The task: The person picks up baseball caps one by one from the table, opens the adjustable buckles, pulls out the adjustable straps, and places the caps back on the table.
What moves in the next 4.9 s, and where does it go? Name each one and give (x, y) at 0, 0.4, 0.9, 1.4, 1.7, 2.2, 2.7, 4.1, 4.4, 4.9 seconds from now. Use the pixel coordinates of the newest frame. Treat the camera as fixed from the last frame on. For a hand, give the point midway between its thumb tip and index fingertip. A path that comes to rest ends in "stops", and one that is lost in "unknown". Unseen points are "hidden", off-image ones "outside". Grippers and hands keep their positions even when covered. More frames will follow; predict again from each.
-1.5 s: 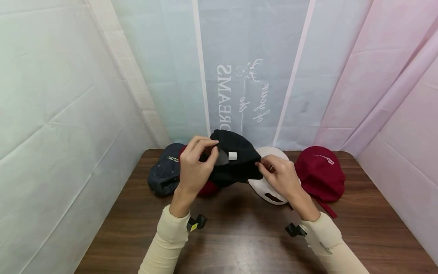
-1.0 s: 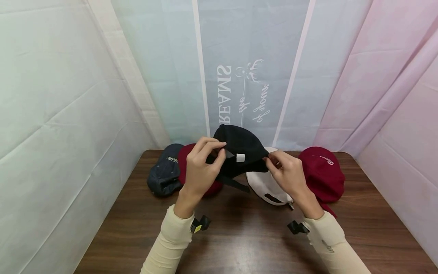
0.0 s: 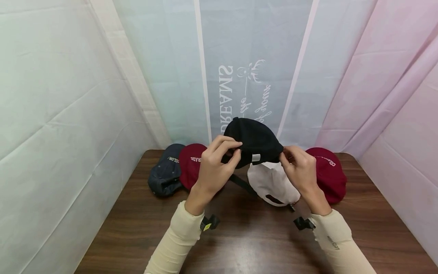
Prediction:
black baseball cap: (252, 142) (262, 140) (274, 139) (284, 140) (290, 142) (296, 148) (297, 156) (294, 166) stops
left hand: (244, 147) (256, 148) (272, 149) (286, 152) (295, 156) (304, 162) (307, 172) (312, 185) (311, 187) (308, 188)
right hand: (287, 153) (296, 150) (308, 148) (317, 147) (323, 148) (329, 150) (330, 155) (330, 163) stops

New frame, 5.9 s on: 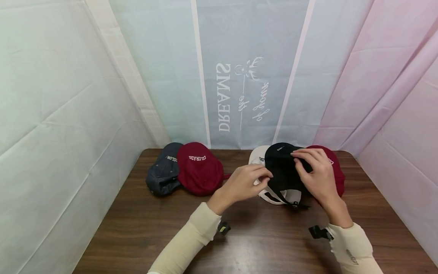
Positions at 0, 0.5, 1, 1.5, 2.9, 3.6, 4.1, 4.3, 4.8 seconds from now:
left hand: (273, 180) (251, 177) (233, 178) (218, 179) (206, 188) (206, 187) (206, 179) (206, 176) (209, 171)
right hand: (299, 157) (277, 162) (257, 169) (244, 174) (221, 186) (222, 187) (223, 177) (224, 173) (226, 168)

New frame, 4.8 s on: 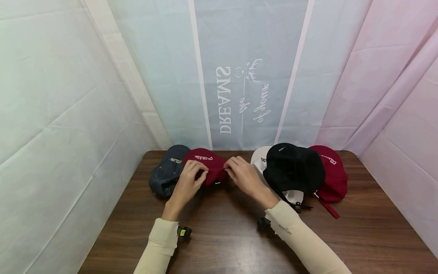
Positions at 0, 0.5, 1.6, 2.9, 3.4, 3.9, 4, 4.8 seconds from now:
maroon COLORADO baseball cap: (207, 167) (213, 169) (222, 177) (229, 174) (231, 171) (231, 170) (231, 170) (230, 177)
left hand: (210, 173) (213, 171) (218, 167) (226, 183) (227, 175) (227, 170) (227, 170) (222, 165)
right hand: (228, 169) (232, 166) (238, 163) (245, 157) (249, 156) (243, 176) (244, 176) (251, 172)

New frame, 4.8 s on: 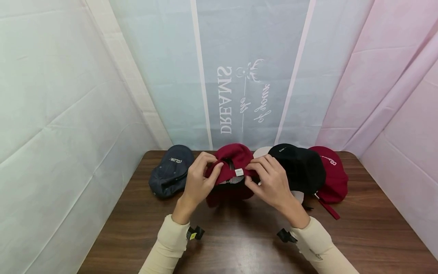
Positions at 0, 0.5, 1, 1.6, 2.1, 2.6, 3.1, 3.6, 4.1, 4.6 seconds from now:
maroon COLORADO baseball cap: (231, 176) (234, 188) (235, 196) (235, 206) (235, 207) (237, 209) stops
left hand: (223, 165) (225, 166) (227, 167) (243, 173) (247, 179) (237, 173) (235, 173) (237, 178) stops
right hand: (251, 171) (254, 173) (252, 175) (250, 175) (249, 176) (250, 176) (249, 177) (250, 176) (244, 176) (244, 175)

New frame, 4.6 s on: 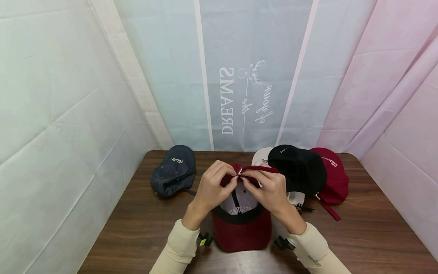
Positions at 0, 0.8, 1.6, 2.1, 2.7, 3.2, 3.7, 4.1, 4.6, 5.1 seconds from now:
left hand: (239, 177) (234, 178) (237, 174) (244, 173) (241, 175) (238, 174) (237, 175) (233, 175) (231, 174) (229, 174)
right hand: (246, 176) (248, 175) (249, 174) (250, 174) (251, 175) (254, 173) (255, 173) (256, 171) (257, 171) (261, 170)

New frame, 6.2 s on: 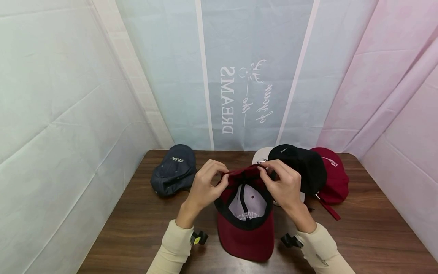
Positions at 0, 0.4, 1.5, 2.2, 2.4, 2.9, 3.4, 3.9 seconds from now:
maroon COLORADO baseball cap: (244, 212) (245, 212) (246, 214) (245, 214) (243, 212) (238, 207) (230, 197) (225, 192)
left hand: (231, 175) (236, 181) (244, 178) (243, 175) (239, 172) (230, 166) (220, 158) (214, 155)
right hand: (264, 166) (263, 166) (261, 169) (260, 171) (259, 172) (254, 176) (252, 183) (253, 189)

